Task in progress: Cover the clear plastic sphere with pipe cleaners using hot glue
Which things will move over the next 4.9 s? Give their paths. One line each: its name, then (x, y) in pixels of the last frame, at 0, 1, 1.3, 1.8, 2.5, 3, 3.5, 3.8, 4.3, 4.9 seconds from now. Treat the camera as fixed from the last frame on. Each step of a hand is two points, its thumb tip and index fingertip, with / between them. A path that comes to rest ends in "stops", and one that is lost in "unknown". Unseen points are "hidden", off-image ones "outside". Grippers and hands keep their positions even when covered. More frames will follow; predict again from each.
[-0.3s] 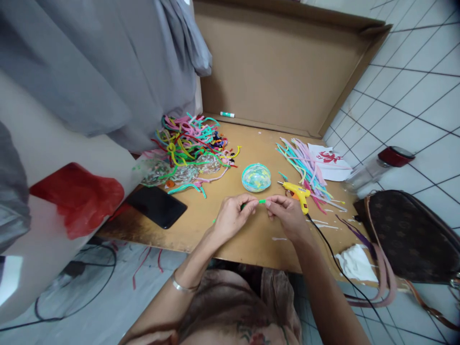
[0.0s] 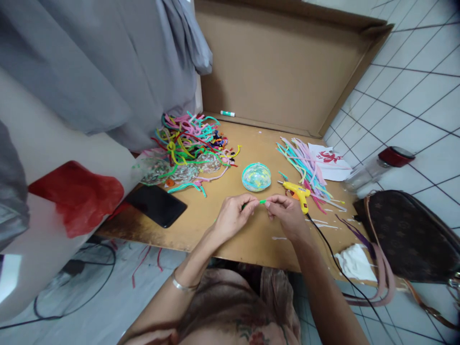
green pipe cleaner: (246, 204) (261, 203) (263, 196) (265, 184) (261, 161) (258, 163) (257, 167) (255, 174) (255, 177) (255, 179)
left hand: (258, 202)/(256, 212) (259, 202)/(258, 211) (253, 199)/(256, 202) (243, 183)/(241, 189) (244, 156)/(237, 164) (241, 158)/(236, 166) unknown
right hand: (263, 202)/(265, 204) (264, 203)/(264, 203) (284, 191)/(285, 195) (290, 182)/(289, 187) (286, 165)/(285, 169) (279, 164)/(278, 169) (276, 172)/(275, 177) (275, 181)/(273, 185) (273, 186)/(271, 190) (277, 185)/(273, 188)

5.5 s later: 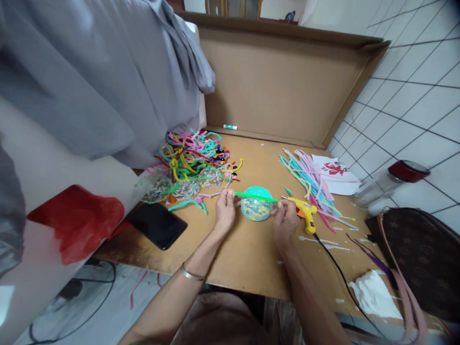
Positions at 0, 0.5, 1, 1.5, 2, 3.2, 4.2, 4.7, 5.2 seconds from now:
green pipe cleaner: (257, 197) (257, 198) (258, 198) (257, 200) (258, 201) (260, 215) (264, 226) (264, 225) (259, 211)
left hand: (235, 188)/(234, 197) (234, 190)/(235, 199) (234, 192)/(236, 198) (236, 193)/(238, 200) (237, 193)/(240, 199) (249, 199)/(246, 213) (258, 207)/(258, 211) (256, 205)/(259, 209) (255, 208)/(258, 208)
right hand: (281, 203)/(278, 206) (279, 205)/(277, 203) (278, 206)/(276, 203) (270, 210)/(268, 203) (267, 209)/(268, 202) (258, 213)/(253, 213) (259, 212)/(258, 221) stops

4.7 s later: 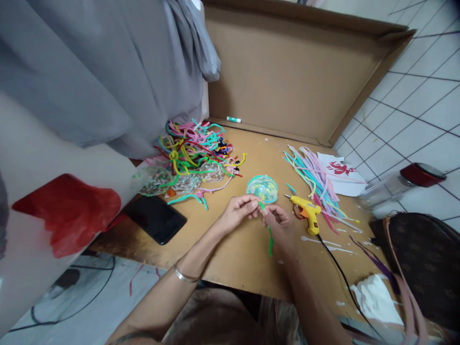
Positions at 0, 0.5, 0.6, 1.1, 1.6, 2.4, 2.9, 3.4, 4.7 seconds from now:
green pipe cleaner: (268, 224) (263, 210) (262, 210) (261, 206) (252, 200) (245, 196) (245, 196) (247, 198) (254, 193)
left hand: (261, 203)/(263, 207) (259, 206)/(261, 207) (259, 207)/(261, 208) (259, 206)/(259, 206) (240, 185)/(238, 190) (230, 176)/(225, 182) (228, 175)/(223, 182) (228, 176)/(223, 183) (232, 177)/(228, 182)
right hand: (263, 210)/(262, 217) (264, 210)/(262, 217) (264, 210)/(262, 217) (264, 209)/(261, 215) (262, 210)/(259, 215) (263, 210)/(265, 213) (265, 210)/(265, 214) (266, 210)/(269, 215) (276, 206)/(277, 208)

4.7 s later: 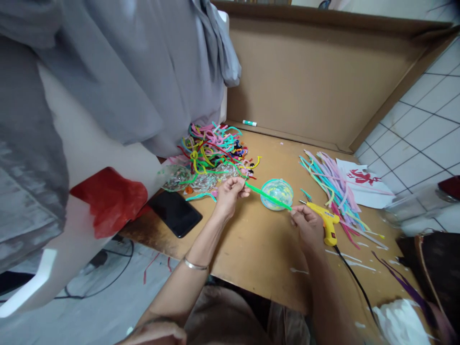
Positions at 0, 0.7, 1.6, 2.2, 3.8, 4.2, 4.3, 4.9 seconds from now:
green pipe cleaner: (268, 196) (270, 195) (277, 196) (275, 190) (282, 177) (278, 184) (276, 189) (274, 199)
left hand: (248, 179)/(243, 183) (249, 180)/(242, 185) (256, 191)/(256, 185) (255, 189)/(254, 187) (260, 172)/(257, 176) (257, 183)/(253, 186) (256, 187)/(252, 190) (258, 197)/(252, 200)
right hand: (291, 211)/(291, 214) (295, 206)/(296, 211) (302, 206)/(303, 210) (297, 205)/(296, 204) (304, 191)/(300, 190) (298, 201)/(293, 202) (296, 205)/(291, 207) (296, 210)/(287, 206)

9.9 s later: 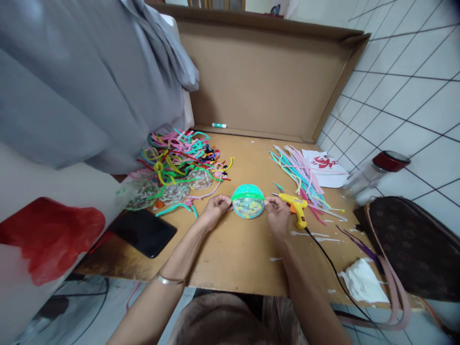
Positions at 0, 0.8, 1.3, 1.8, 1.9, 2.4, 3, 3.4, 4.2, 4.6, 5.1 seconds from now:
left hand: (235, 201)/(229, 204) (235, 201)/(230, 203) (235, 202)/(230, 204) (235, 203)/(232, 204) (234, 203)/(231, 204) (234, 203)/(231, 204) (235, 205)/(233, 205) (236, 205)/(229, 203) (238, 203)/(229, 199) (235, 201)/(232, 199) (235, 199)/(234, 193)

